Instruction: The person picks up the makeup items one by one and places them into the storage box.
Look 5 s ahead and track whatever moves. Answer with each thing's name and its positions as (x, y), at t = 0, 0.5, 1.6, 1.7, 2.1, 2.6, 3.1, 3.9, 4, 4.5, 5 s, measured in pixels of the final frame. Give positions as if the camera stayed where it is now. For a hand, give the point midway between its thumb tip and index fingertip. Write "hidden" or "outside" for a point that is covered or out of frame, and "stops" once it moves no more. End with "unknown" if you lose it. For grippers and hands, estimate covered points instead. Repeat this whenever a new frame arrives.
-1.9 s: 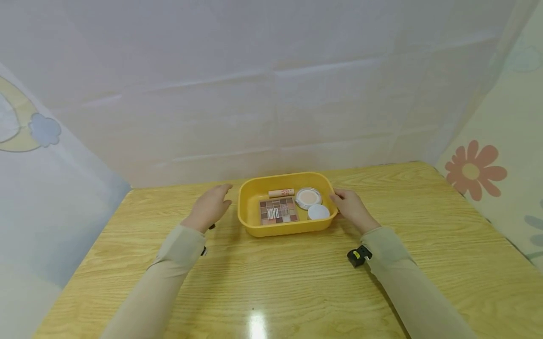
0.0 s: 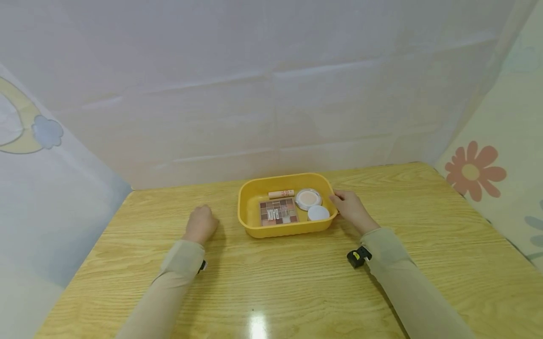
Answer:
black lipstick tube: hidden hidden (207, 212) (207, 211) (209, 209) (215, 205) (221, 201) (231, 197) (233, 197) (240, 195) (247, 193)
left hand: (217, 222) (220, 226) (208, 220) (209, 220) (212, 218) (218, 211) (224, 208) (233, 200) (235, 200) (242, 199) (248, 197)

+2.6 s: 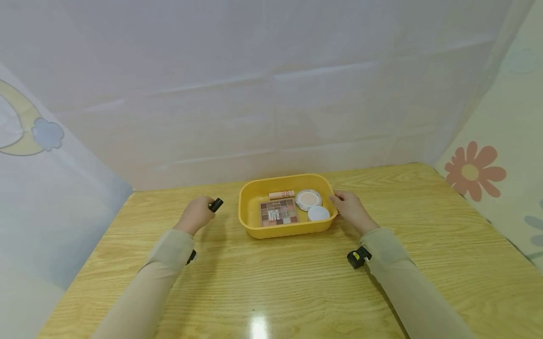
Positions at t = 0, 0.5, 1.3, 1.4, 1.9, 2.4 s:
black lipstick tube: (216, 205) (221, 202) (232, 198) (233, 197) (241, 196) (248, 193)
left hand: (219, 212) (225, 208) (234, 200) (236, 201) (243, 200) (249, 198)

